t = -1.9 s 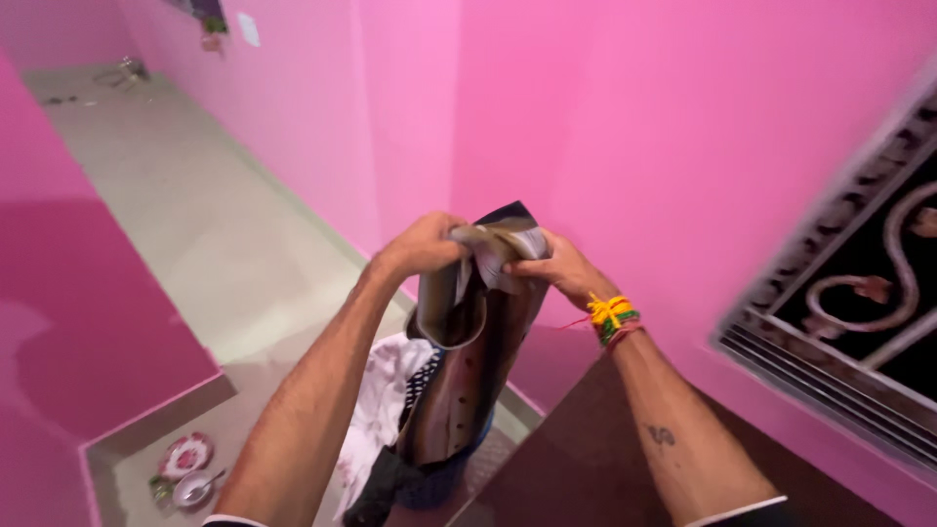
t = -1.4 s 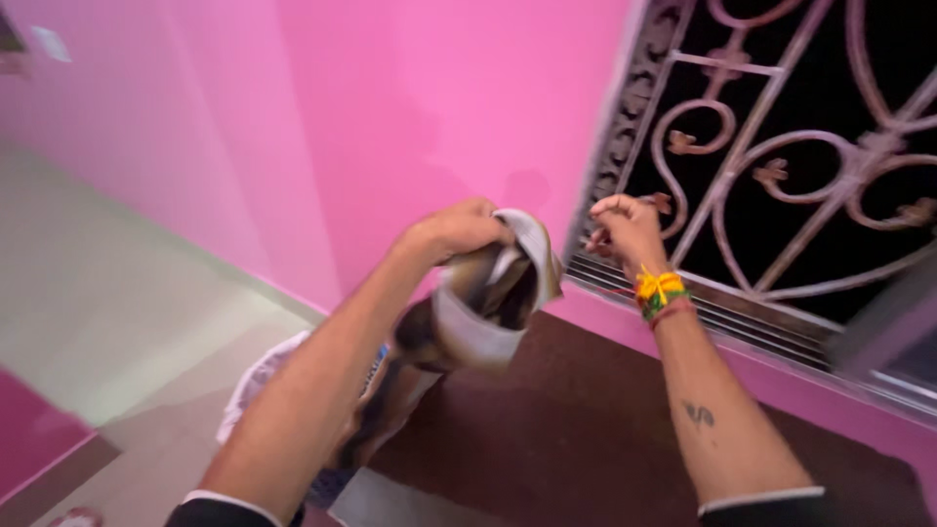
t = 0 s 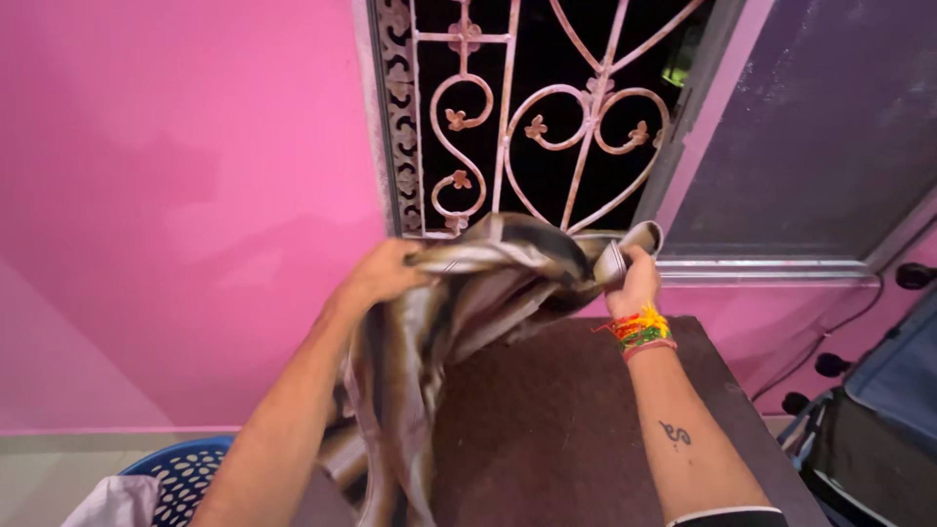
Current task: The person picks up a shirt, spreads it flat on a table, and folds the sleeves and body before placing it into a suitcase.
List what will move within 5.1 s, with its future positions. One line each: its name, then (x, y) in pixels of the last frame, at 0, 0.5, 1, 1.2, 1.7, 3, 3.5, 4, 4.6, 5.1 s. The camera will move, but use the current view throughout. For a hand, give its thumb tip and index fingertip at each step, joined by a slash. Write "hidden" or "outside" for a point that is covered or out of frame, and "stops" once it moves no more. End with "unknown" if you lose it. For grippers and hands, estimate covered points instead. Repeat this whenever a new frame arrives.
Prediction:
brown, black and white striped shirt: (432, 315) (467, 401) (473, 377) (470, 371) (497, 383) (541, 389) (510, 398) (507, 389) (516, 376) (520, 304)
left hand: (431, 283)/(424, 267) (541, 325)/(541, 305) (482, 351)/(475, 332) (486, 323)/(492, 306) (510, 345)/(522, 330) (619, 316)/(605, 270) (537, 357)/(539, 346) (472, 394)/(470, 375) (464, 298)/(467, 292) (415, 269)/(426, 244)
right hand: (629, 245)/(623, 242) (577, 320)/(598, 278) (596, 304)/(591, 287) (617, 336)/(613, 320) (576, 345)/(578, 327) (630, 298)/(629, 282) (635, 343)/(619, 341) (635, 353)/(639, 338) (634, 379)/(630, 373) (659, 291)/(661, 271)

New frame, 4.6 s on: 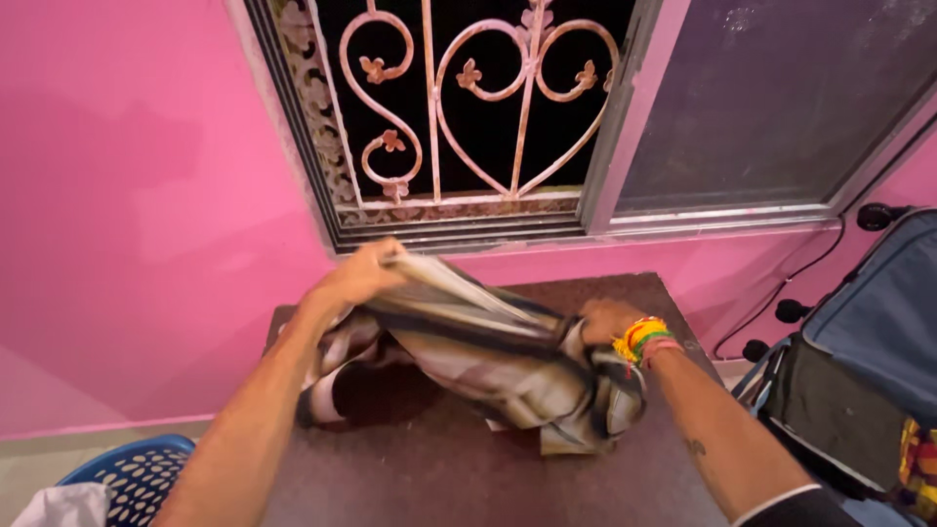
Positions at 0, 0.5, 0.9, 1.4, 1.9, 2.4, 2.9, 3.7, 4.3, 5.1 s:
brown, black and white striped shirt: (468, 344) (462, 272) (478, 332) (463, 348) (463, 349) (479, 355) (486, 362) (492, 371) (492, 376) (487, 389)
left hand: (400, 270)/(404, 263) (343, 242)/(351, 213) (366, 358)/(365, 336) (445, 378)/(441, 338) (538, 381)/(525, 386) (560, 367)/(553, 389) (618, 482)/(625, 492) outside outside (529, 526)/(550, 504)
right hand: (594, 333)/(591, 326) (611, 245)/(613, 223) (591, 364)/(579, 343) (591, 389)/(579, 358) (649, 396)/(656, 406) (621, 425)/(617, 421) (629, 473)/(623, 481) outside outside outside/(688, 505)

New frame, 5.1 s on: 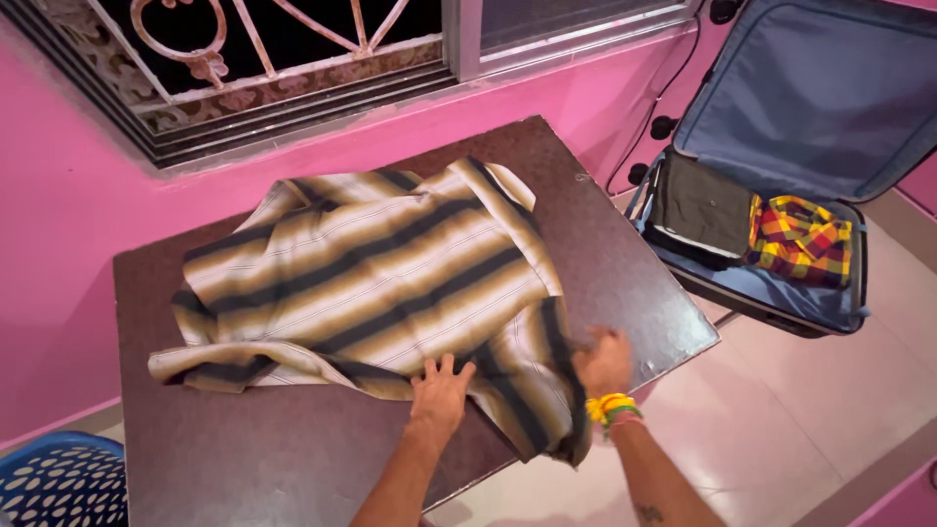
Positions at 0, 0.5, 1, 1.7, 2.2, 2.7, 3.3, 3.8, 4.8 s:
brown, black and white striped shirt: (384, 281) (383, 285) (374, 295) (358, 296) (384, 324) (373, 346) (377, 352) (400, 347) (404, 323)
left hand: (454, 394)/(470, 368) (386, 390)/(389, 372) (252, 426)/(255, 416) (205, 445)/(210, 429) (295, 488)/(284, 480) (423, 446)/(401, 397) (471, 395)/(474, 372) (349, 418)/(322, 378) (288, 290)/(288, 277)
right hand: (582, 351)/(591, 329) (468, 396)/(465, 361) (433, 401)/(455, 341) (442, 366)/(439, 354) (451, 407)/(450, 395) (514, 403)/(512, 366) (529, 390)/(529, 351) (472, 366)/(467, 327) (397, 226)/(405, 192)

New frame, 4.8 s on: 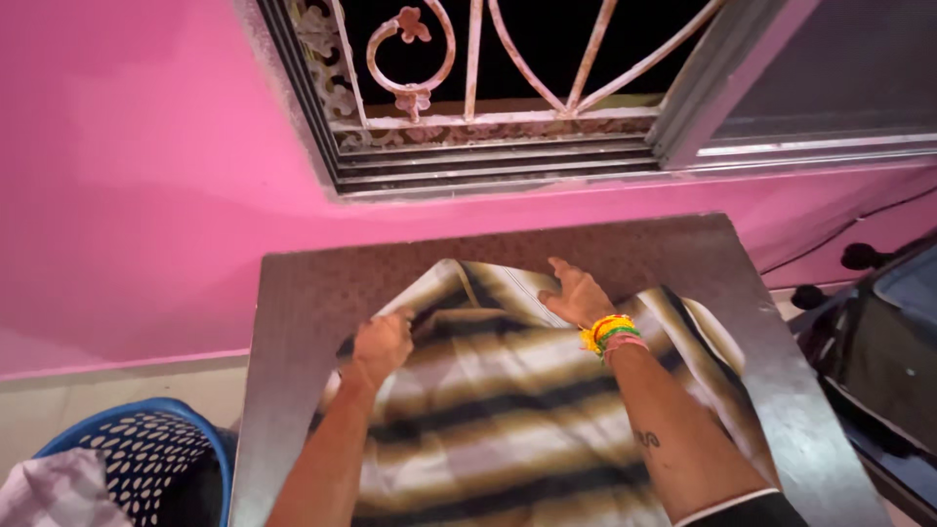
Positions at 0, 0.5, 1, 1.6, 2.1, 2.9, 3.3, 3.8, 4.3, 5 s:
brown, black and white striped shirt: (520, 403) (530, 406) (541, 379) (522, 388) (513, 390) (507, 366) (489, 359) (485, 375) (494, 396) (530, 400)
left hand: (405, 327)/(407, 313) (435, 390)/(443, 367) (458, 385)/(455, 349) (434, 315)/(422, 308) (398, 322)/(395, 314) (345, 314)/(325, 308) (269, 269)/(259, 242) (352, 367)/(358, 321) (469, 394)/(472, 324) (489, 414)/(466, 338)
right hand: (540, 295)/(555, 257) (518, 333)/(523, 308) (633, 204)/(637, 193) (604, 266)/(618, 247) (549, 343)/(580, 295) (436, 325)/(435, 285) (436, 345)/(441, 292) (460, 310)/(477, 275) (624, 353)/(636, 318) (629, 333)/(635, 297)

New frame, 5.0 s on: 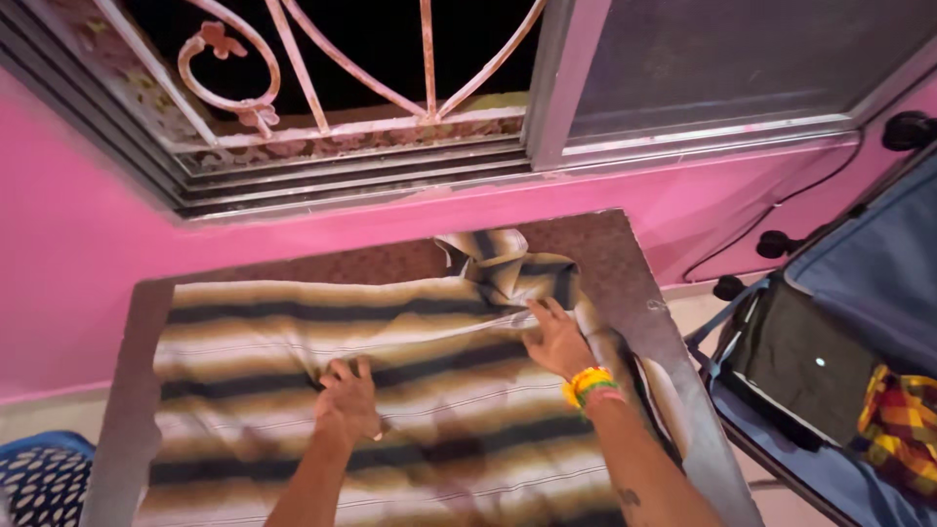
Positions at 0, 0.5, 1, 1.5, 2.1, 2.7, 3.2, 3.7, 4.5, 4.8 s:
brown, black and white striped shirt: (425, 413) (405, 414) (401, 392) (402, 399) (401, 401) (400, 393) (404, 390) (398, 387) (403, 393) (410, 398)
left hand: (382, 431)/(359, 353) (389, 400)/(419, 336) (385, 412)/(422, 337) (386, 437)/(414, 335) (415, 423)/(370, 334) (279, 396)/(245, 353) (243, 454)/(210, 366) (252, 442)/(173, 389) (209, 449)/(198, 448) (263, 482)/(252, 451)
right hand: (529, 337)/(535, 300) (511, 309)/(528, 257) (493, 226)/(496, 194) (506, 326)/(510, 289) (440, 338)/(442, 294) (420, 352)/(428, 291) (359, 364)/(384, 304) (312, 402)/(320, 353) (301, 464)/(307, 403) (300, 475)/(305, 402)

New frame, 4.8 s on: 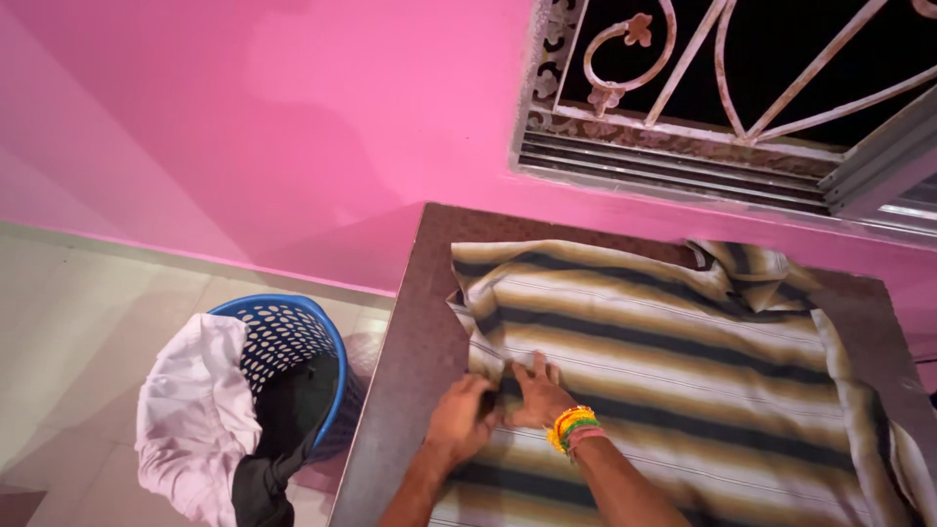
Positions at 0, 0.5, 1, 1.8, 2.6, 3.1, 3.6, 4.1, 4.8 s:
left hand: (491, 419)/(493, 389) (464, 326)/(437, 304) (451, 330)/(453, 334) (487, 308)/(471, 303) (432, 267)/(428, 266) (504, 295)/(491, 281) (462, 326)/(467, 317) (430, 337)/(421, 333) (412, 382)/(409, 370)
right hand: (506, 425)/(513, 360) (502, 422)/(509, 361) (487, 361)/(504, 358) (556, 328)/(554, 350) (535, 334)/(541, 352) (529, 340)/(534, 338) (523, 347)/(541, 336) (518, 349)/(545, 332) (504, 356)/(539, 336)

